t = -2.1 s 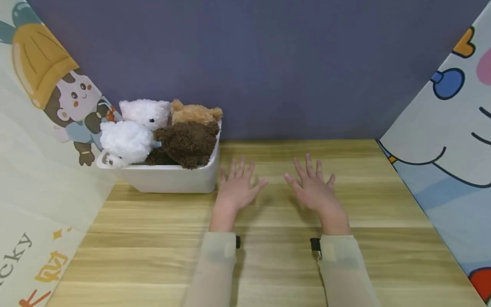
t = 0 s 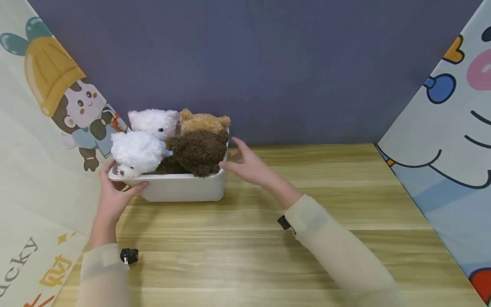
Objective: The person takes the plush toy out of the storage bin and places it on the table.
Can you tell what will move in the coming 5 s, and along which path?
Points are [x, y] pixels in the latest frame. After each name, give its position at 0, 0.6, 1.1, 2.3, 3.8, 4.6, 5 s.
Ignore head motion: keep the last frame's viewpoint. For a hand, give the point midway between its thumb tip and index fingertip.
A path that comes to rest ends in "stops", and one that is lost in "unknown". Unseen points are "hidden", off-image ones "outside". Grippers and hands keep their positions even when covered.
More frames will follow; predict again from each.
dark brown teddy bear: [195, 153] [194, 153] [192, 154] [202, 138] [272, 106] [267, 142] [264, 146]
right hand: [227, 148] [205, 145] [204, 144] [225, 122] [306, 83] [280, 117] [276, 127]

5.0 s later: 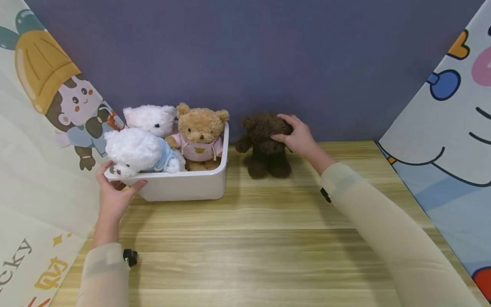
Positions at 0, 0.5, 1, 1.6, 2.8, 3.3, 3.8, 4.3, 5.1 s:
dark brown teddy bear: [265, 144] [264, 142] [264, 137] [265, 136] [271, 132] stops
tan teddy bear in pink hoodie: [200, 137] [200, 137] [200, 137] [200, 137] [206, 139] [195, 142] [191, 145] [193, 145] [203, 142]
right hand: [277, 124] [272, 121] [277, 114] [266, 104] [201, 111] [191, 123] [190, 131] [188, 131] [194, 125]

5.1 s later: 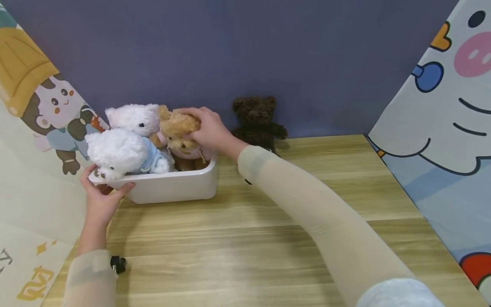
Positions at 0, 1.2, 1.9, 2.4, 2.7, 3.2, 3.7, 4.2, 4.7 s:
tan teddy bear in pink hoodie: [183, 138] [186, 119] [214, 96] [239, 85] [255, 79] [282, 88] [289, 98] [298, 103] [309, 109]
right hand: [181, 123] [189, 93] [238, 68] [269, 55] [288, 47] [317, 54] [322, 67] [327, 74] [333, 79]

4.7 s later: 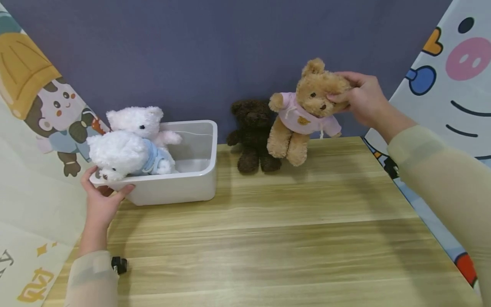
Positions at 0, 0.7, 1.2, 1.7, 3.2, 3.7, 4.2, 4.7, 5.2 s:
tan teddy bear in pink hoodie: [307, 112] [323, 129] [321, 137] [323, 139] [315, 134] stops
right hand: [330, 82] [338, 102] [332, 117] [336, 123] [322, 113] [321, 102] [320, 96] [292, 86] [251, 86]

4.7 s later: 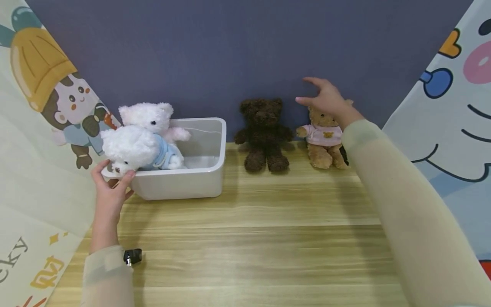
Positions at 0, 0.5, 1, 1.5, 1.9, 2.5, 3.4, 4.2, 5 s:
white teddy bear in blue hoodie: [142, 151] [142, 151] [142, 151] [142, 151] [142, 151] [134, 152] [134, 152] [145, 149] [154, 135]
right hand: [303, 86] [261, 85] [220, 97] [168, 118] [135, 132] [117, 146] [122, 147] [142, 136] [151, 109]

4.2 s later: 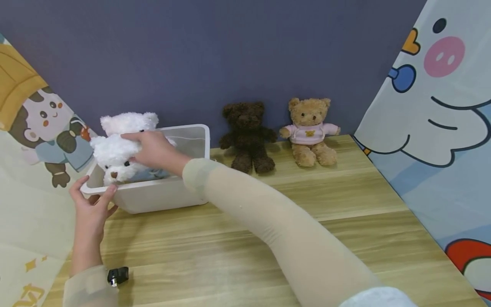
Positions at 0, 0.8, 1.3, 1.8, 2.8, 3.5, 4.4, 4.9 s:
white teddy bear in blue hoodie: [127, 159] [135, 145] [154, 126] [176, 114] [240, 124] [284, 150] [276, 176] [258, 171]
right hand: [122, 147] [130, 118] [169, 89] [215, 87] [295, 129] [336, 149] [306, 156] [268, 140]

